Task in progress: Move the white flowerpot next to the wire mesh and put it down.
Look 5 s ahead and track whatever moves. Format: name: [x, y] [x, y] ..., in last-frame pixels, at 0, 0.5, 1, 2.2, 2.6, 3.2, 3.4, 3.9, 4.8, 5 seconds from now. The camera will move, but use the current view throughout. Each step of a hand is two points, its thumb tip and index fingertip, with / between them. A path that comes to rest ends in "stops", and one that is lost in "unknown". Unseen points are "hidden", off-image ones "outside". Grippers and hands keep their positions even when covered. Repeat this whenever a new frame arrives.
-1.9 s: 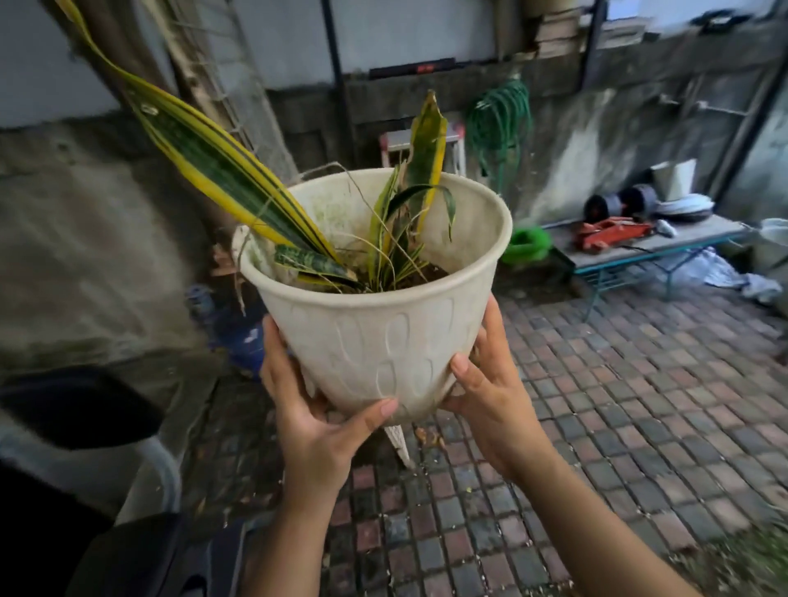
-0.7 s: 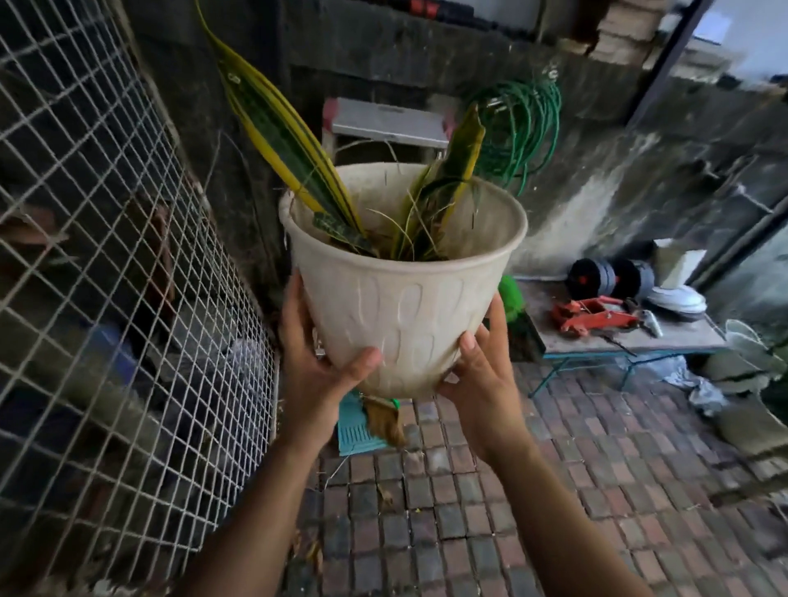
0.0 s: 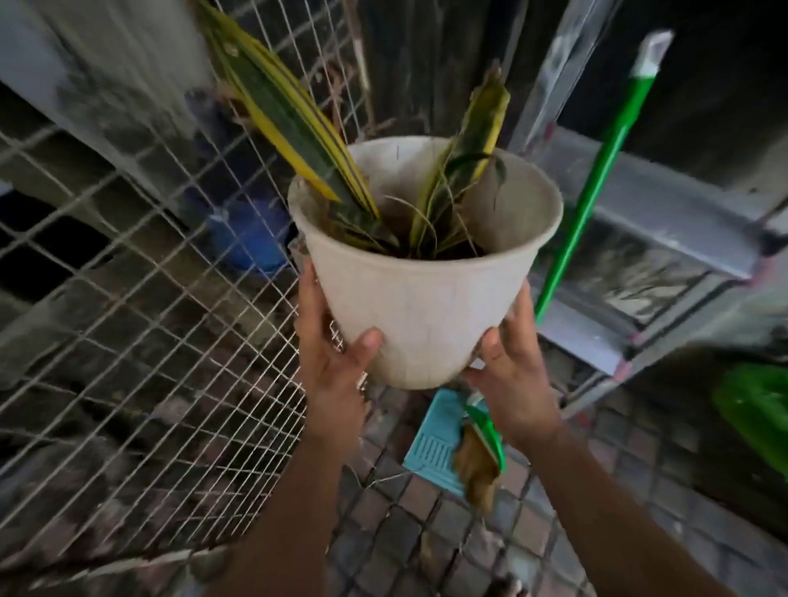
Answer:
white flowerpot with snake plant: [422, 261] [398, 358] [390, 381] [391, 397] [392, 396] [397, 382] [396, 386] [400, 382] [399, 381] [398, 374]
left hand: [394, 325]/[324, 251] [390, 397]/[351, 355] [387, 410]/[354, 380] [374, 404]/[356, 391] [379, 407]/[369, 393] [396, 403]/[390, 404] [397, 407]/[389, 404] [408, 404]/[396, 397] [404, 402]/[392, 394] [378, 397]/[382, 393]
right hand: [472, 325]/[506, 272] [418, 389]/[436, 355] [411, 399]/[418, 378] [413, 397]/[422, 372] [416, 393]/[418, 372] [425, 374]/[422, 360] [417, 391]/[426, 371] [424, 377]/[422, 364] stops

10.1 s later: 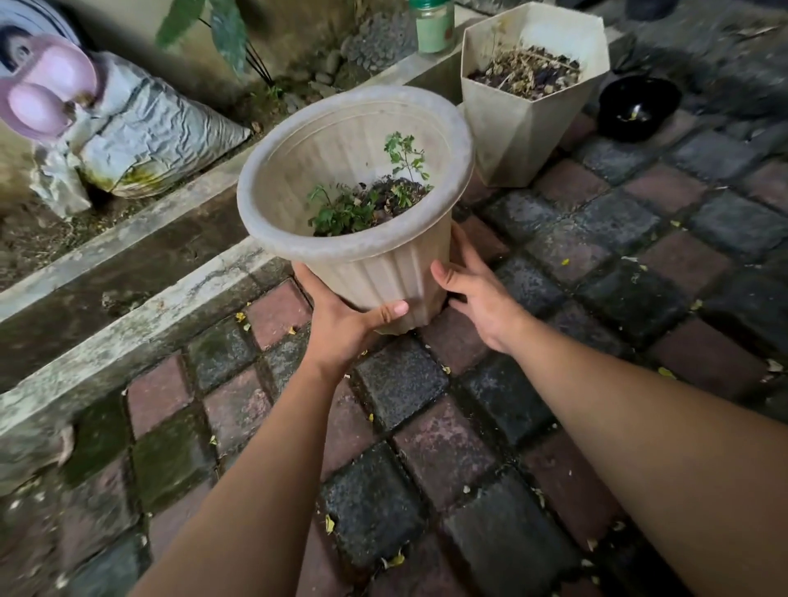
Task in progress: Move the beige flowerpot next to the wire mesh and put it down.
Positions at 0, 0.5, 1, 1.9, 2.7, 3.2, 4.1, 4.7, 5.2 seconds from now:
beige ribbed flowerpot with seedlings: [363, 215] [373, 159] outside hidden hidden hidden hidden hidden hidden
left hand: [402, 305]/[328, 252] [410, 253]/[297, 184] [277, 95]/[83, 1] unknown
right hand: [422, 266]/[440, 222] [439, 226]/[462, 177] outside unknown

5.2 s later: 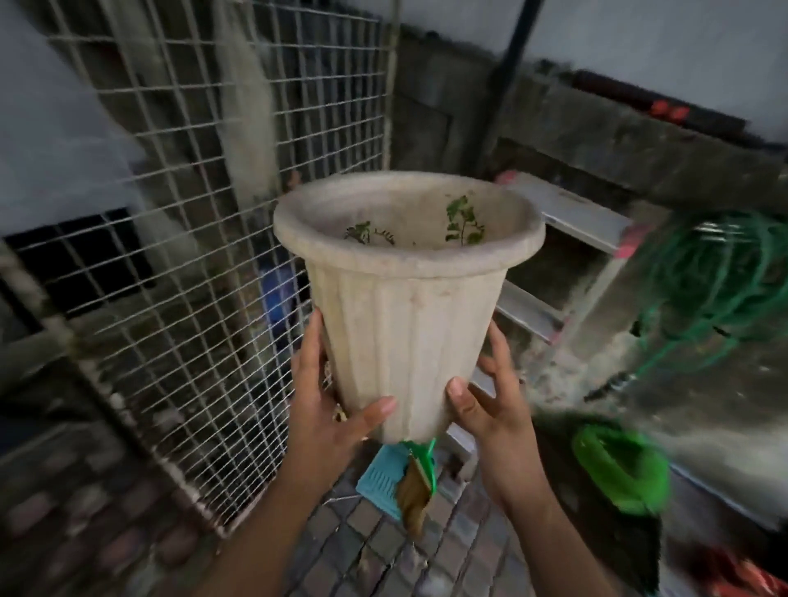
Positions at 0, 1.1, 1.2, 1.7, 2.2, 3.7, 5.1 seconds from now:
beige ribbed flowerpot with seedlings: [408, 303] [359, 380] [354, 405] [334, 460] [327, 452] [325, 458] [331, 455]
left hand: [402, 411]/[323, 309] [375, 409]/[328, 395] [366, 431]/[319, 419] [336, 482]/[306, 466] [333, 479]/[311, 460] [311, 468]/[297, 455] [325, 462]/[318, 460]
right hand: [448, 382]/[483, 319] [383, 389]/[385, 370] [376, 413]/[379, 394] [352, 478]/[354, 448] [340, 471]/[345, 442] [339, 443]/[342, 421] [344, 440]/[343, 428]

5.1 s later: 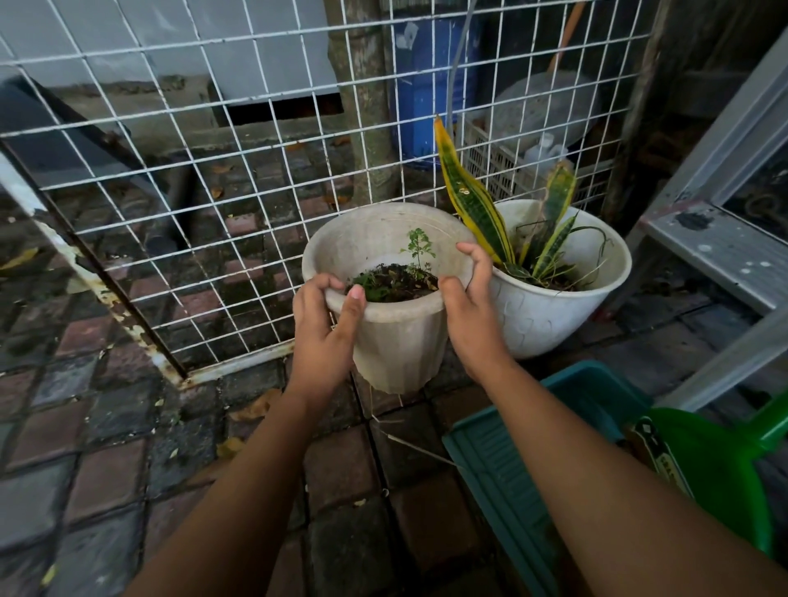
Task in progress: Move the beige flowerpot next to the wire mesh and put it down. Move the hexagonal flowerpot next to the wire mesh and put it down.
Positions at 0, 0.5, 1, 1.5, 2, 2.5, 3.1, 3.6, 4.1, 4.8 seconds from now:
beige ribbed flowerpot with seedlings: [392, 295] [372, 298] [372, 299] [351, 256] [351, 256] hidden hidden hidden hidden hidden
left hand: [360, 289]/[351, 287] [310, 289]/[315, 280] [303, 280]/[314, 272] [248, 252]/[253, 197] unknown
right hand: [443, 278]/[452, 250] [399, 292]/[423, 265] [407, 293]/[427, 261] [360, 246]/[368, 229] unknown

